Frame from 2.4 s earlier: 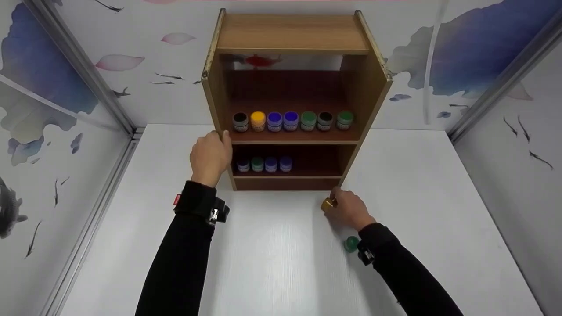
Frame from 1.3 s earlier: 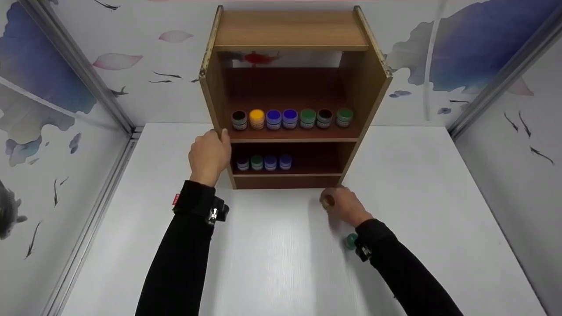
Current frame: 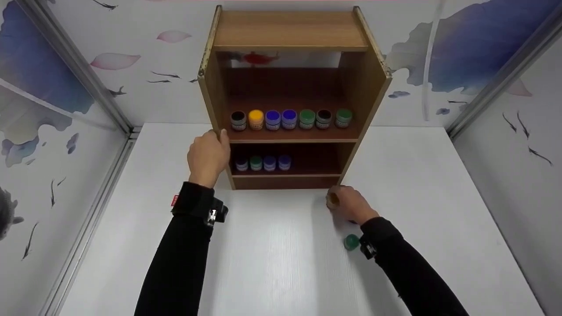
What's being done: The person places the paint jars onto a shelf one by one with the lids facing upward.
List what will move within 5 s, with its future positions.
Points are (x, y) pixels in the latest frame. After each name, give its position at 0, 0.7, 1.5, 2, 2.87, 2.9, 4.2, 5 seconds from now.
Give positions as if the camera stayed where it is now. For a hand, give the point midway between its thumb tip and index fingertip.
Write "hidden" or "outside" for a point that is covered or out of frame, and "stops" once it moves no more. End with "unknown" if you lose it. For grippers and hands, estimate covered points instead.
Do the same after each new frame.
yellow paint jar: (332, 200) (333, 201) (333, 194) (331, 190) (320, 177) (320, 177) (299, 162) (298, 163)
right hand: (332, 201) (334, 205) (335, 192) (332, 188) (319, 174) (319, 173) (300, 160) (298, 160)

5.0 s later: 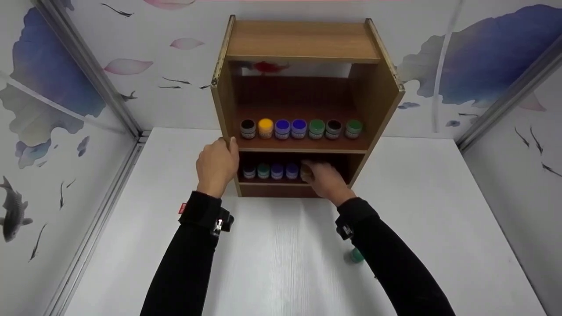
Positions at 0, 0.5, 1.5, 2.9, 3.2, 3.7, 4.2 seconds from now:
green paint jar: (356, 255) (356, 255) (356, 255) (351, 250) stops
right hand: (305, 169) (323, 178) (352, 233) (351, 250) (353, 249) (354, 250) (350, 247)

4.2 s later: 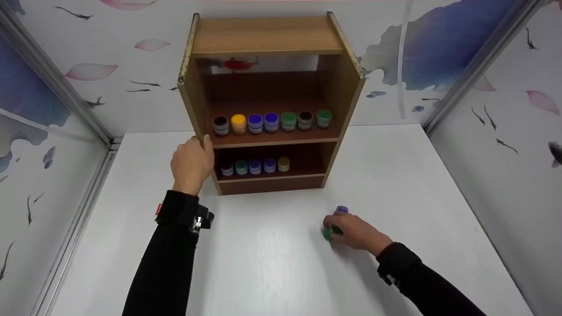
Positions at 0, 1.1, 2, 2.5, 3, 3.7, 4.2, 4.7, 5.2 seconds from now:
green paint jar: (330, 232) (330, 228) (330, 226) (329, 224) (330, 214) (325, 196) (315, 183) (304, 174) (300, 165)
right hand: (332, 233) (335, 227) (334, 225) (333, 222) (333, 213) (326, 196) (315, 183) (306, 173) (303, 164)

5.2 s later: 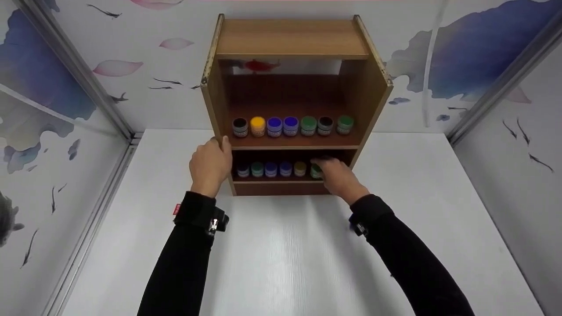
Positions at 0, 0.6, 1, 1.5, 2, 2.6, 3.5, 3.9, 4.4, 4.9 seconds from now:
right hand: (320, 169) (315, 167) (314, 167) (316, 165) (329, 187) (349, 209) (359, 222) (359, 221) (355, 221) (353, 216)

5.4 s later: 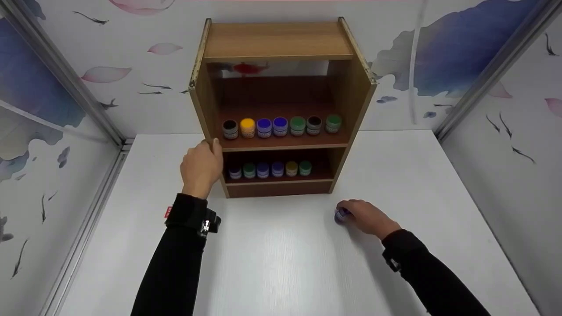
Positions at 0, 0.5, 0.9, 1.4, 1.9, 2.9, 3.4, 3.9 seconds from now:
blue paint jar: (341, 215) (339, 216) (337, 212) (334, 201) (327, 186) (320, 170) stops
right hand: (344, 214) (342, 214) (339, 209) (335, 199) (328, 186) (324, 171) stops

